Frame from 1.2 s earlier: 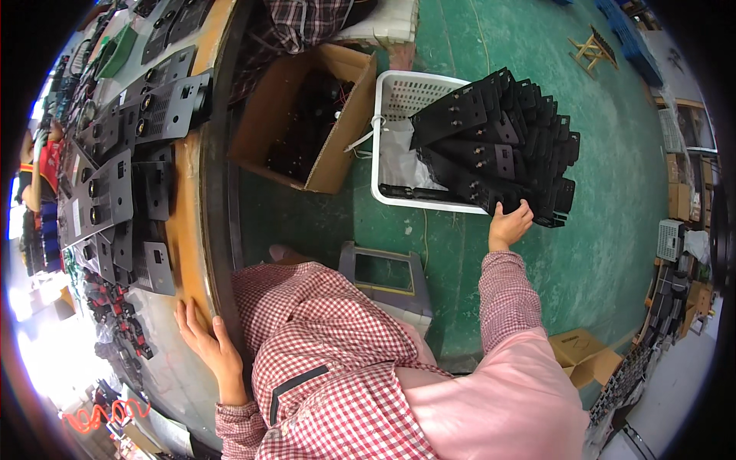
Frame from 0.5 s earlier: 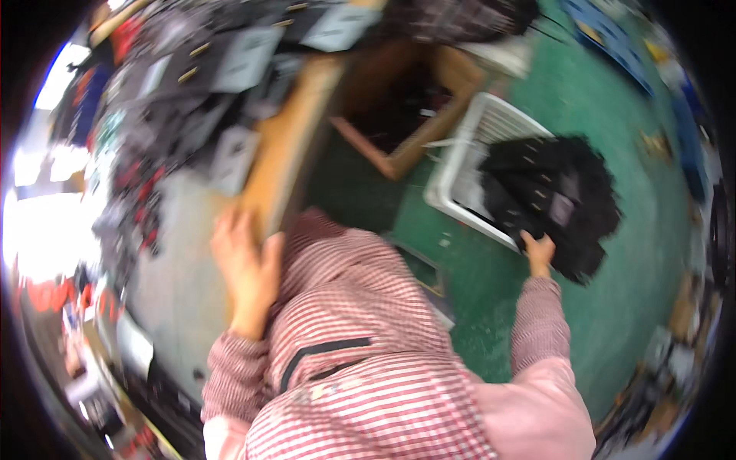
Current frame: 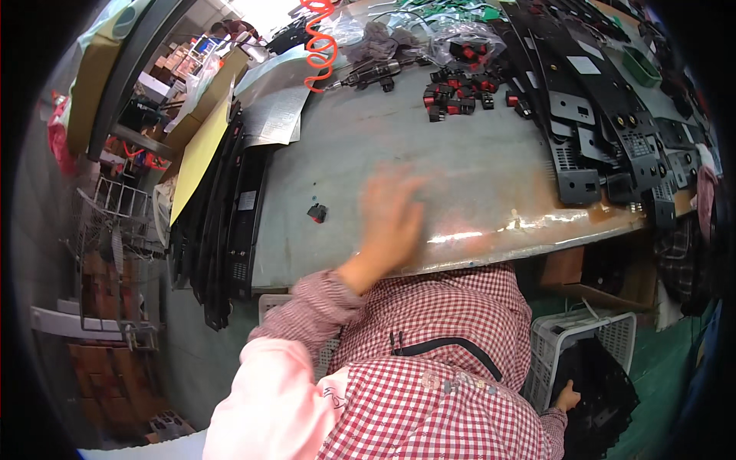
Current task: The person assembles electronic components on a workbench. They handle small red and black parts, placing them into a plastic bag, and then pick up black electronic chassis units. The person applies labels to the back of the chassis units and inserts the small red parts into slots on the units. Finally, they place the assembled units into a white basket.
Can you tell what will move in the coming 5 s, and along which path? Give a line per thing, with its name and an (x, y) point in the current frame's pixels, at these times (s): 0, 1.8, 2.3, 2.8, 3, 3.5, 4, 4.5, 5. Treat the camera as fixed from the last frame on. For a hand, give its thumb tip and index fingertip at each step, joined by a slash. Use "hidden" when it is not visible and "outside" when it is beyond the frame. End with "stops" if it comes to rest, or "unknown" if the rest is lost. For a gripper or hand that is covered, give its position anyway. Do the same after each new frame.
black chassis panel: (589, 405) (675, 284) (368, 199) (363, 206) (350, 209) (324, 207) (318, 214) (301, 216) (306, 209)
black chassis panel: (589, 405) (687, 300) (392, 185) (379, 199) (372, 205) (354, 204) (365, 202) (354, 208) (378, 197)
black chassis panel: (589, 405) (701, 326) (377, 185) (373, 194) (368, 199) (349, 199) (342, 197) (343, 196) (398, 183)
left hand: (417, 211)/(417, 181) (510, 212)/(528, 180) (371, 187)/(391, 178) (348, 193)/(378, 183) (337, 200)/(367, 192) (338, 204)/(356, 195) (327, 207)/(339, 199) (310, 215)/(303, 201) (378, 233)/(366, 191)
right hand: (569, 380)/(572, 389) outside (514, 279)/(509, 253) (448, 284)/(428, 286) (443, 321)/(440, 319) (353, 246)/(371, 180) (365, 233)/(385, 169) (370, 232)/(380, 170) (425, 233)/(430, 183)

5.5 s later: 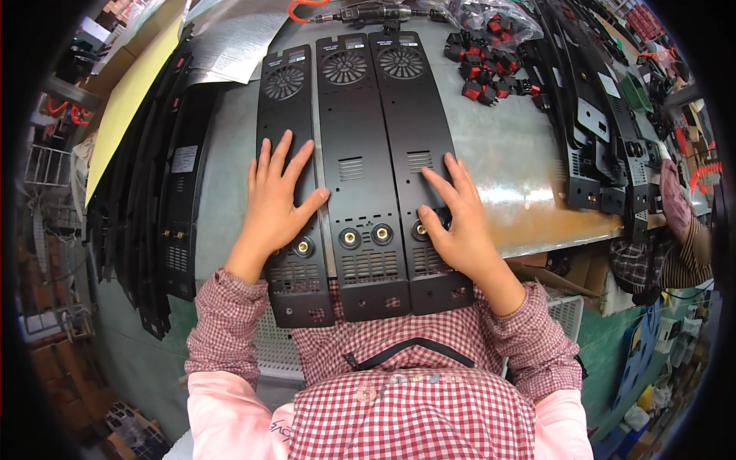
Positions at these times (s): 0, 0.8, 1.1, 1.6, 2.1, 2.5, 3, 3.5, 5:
black chassis panel: (424, 161) (420, 155) (419, 142) stops
label sheet with yellow backing: (132, 92) (132, 92) (132, 92) (179, 110) (281, 199) (349, 311) (338, 295) (330, 282) (339, 283)
silver printed label: hidden hidden hidden hidden hidden hidden (364, 291) (337, 244) (284, 141)
left hand: (324, 194)/(310, 146) (325, 164)/(291, 128) (217, 108)/(165, 83) (152, 238)/(158, 210) (166, 315)/(156, 282) (223, 388)/(125, 335) (305, 285)/(304, 286) (302, 231)/(299, 240) (271, 156)/(270, 163)
right hand: (425, 210)/(429, 170) (450, 198)/(453, 171) (464, 190)/(462, 172) (444, 193)/(445, 162) (410, 193)/(412, 73) (422, 345)/(429, 337) (382, 275)/(380, 256) (333, 244)/(318, 226) (291, 135)/(296, 96)

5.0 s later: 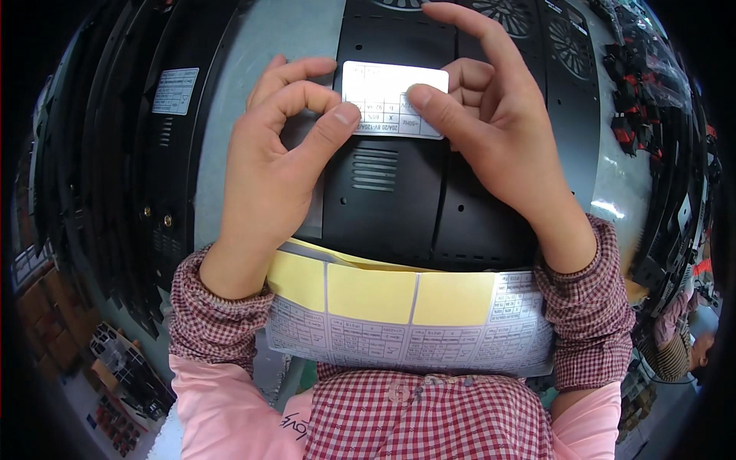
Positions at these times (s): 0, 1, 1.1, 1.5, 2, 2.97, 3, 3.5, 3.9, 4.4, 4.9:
label sheet with yellow backing: (408, 316) (408, 316) (408, 316) (408, 316) (408, 316) (408, 316) (408, 316) (408, 316) (432, 319) (439, 319) (437, 311)
silver printed label: (394, 100) (391, 115) (392, 115) (390, 115) (389, 115) (390, 116) (390, 116) (391, 116) (350, 106) stops
silver printed label: hidden hidden hidden hidden hidden hidden hidden (518, 297) (518, 297) (521, 289) (564, 258)
right hand: (413, 95)/(425, 19) (416, 108)/(413, 42) (417, 108)/(412, 41) (417, 109)/(408, 41) (414, 111)/(404, 43) (414, 109)/(398, 42) (414, 109)/(399, 42) (490, 95)/(489, 57) (500, 291)/(504, 273) (518, 298)/(510, 272) (577, 275)/(581, 271)

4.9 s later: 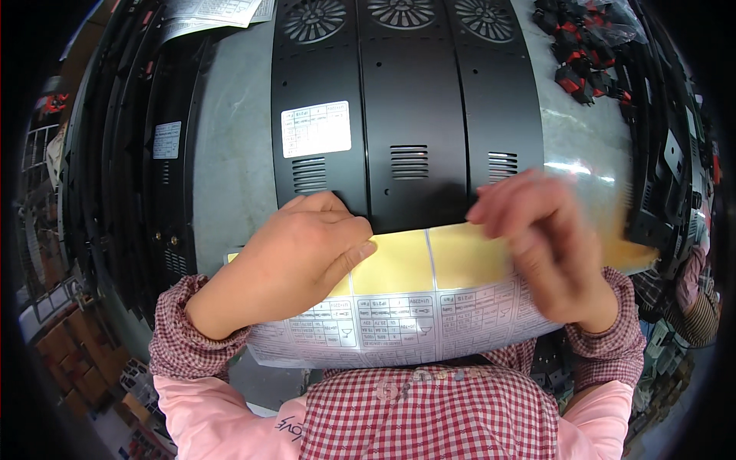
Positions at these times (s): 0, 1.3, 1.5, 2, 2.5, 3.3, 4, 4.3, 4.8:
label sheet with yellow backing: (400, 294) (418, 284) (418, 284) (418, 284) (418, 284) (418, 284) (432, 307) (432, 295) (438, 295)
silver printed label: (506, 219) (414, 117) (414, 116) (414, 117) (414, 117) (411, 118) (416, 116) stops
silver printed label: hidden (515, 233) (515, 233) (515, 233) (515, 233) (515, 233) (515, 233) (515, 233) (539, 269)
left hand: (371, 253)/(354, 249) (381, 129)/(361, 133) (382, 129)/(362, 133) (383, 129)/(361, 133) (383, 128)/(362, 134) (378, 129)/(355, 124) (429, 198)/(452, 169) (471, 266)/(463, 241) (479, 257)/(477, 241)
right hand: (508, 229)/(506, 222) (428, 100)/(443, 44) (427, 100)/(442, 44) (428, 102)/(440, 47) (427, 100)/(441, 47) (432, 92)/(440, 26) (522, 267)/(519, 244) (532, 257)/(525, 226) (530, 265)/(518, 241)

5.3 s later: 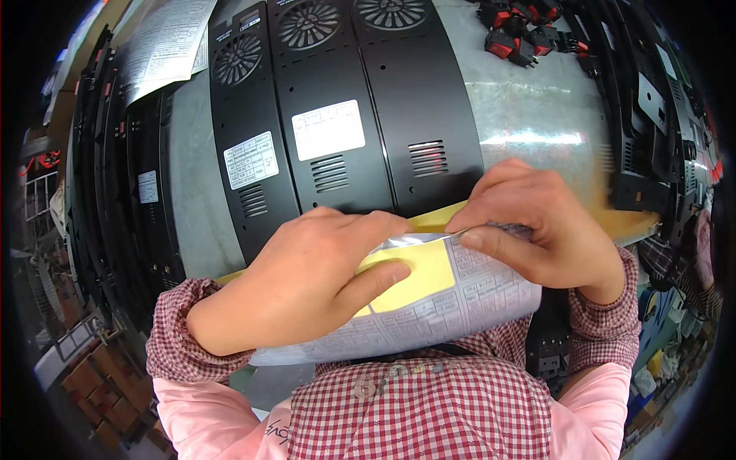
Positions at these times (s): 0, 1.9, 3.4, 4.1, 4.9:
label sheet with yellow backing: (389, 297) (387, 283) (407, 273) stops
silver printed label: (489, 253) (507, 141) (424, 113) stops
left hand: (394, 276)/(395, 238) (410, 228)/(405, 202) (394, 125)/(374, 124) unknown
right hand: (470, 244)/(457, 233) (522, 106)/(508, 90) (435, 103)/(434, 53) stops

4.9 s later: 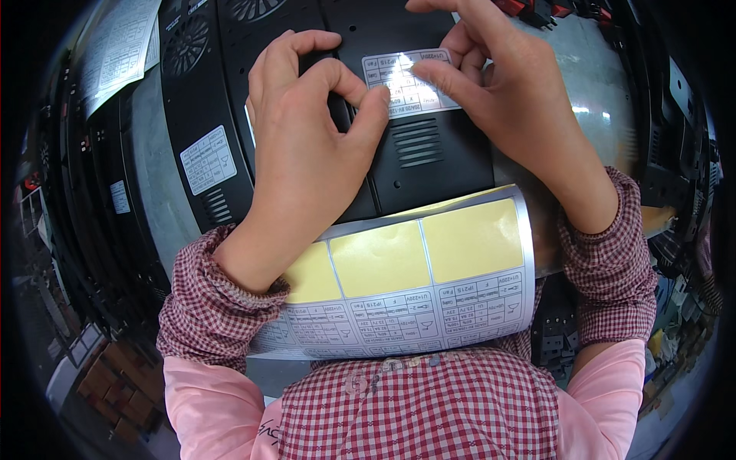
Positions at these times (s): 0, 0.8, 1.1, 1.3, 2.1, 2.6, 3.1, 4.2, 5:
label sheet with yellow backing: (397, 282) (397, 282) (397, 282) (397, 282) (404, 294) (420, 450) (399, 416) (428, 446) (280, 305)
left hand: (376, 98)/(352, 103) (369, 97)/(342, 76) (425, 138)/(420, 51) (438, 162)/(463, 84) (413, 116)/(419, 50) (416, 410)/(437, 433) (402, 389)/(426, 373) (396, 434)/(403, 410) (120, 379)/(119, 365)
right hand: (427, 73)/(418, 10) (426, 62)/outside (471, 19)/outside (474, 7)/outside (464, 245)/(453, 189) (549, 389)/(592, 355) (513, 424)/(550, 419) (520, 456)/outside unknown

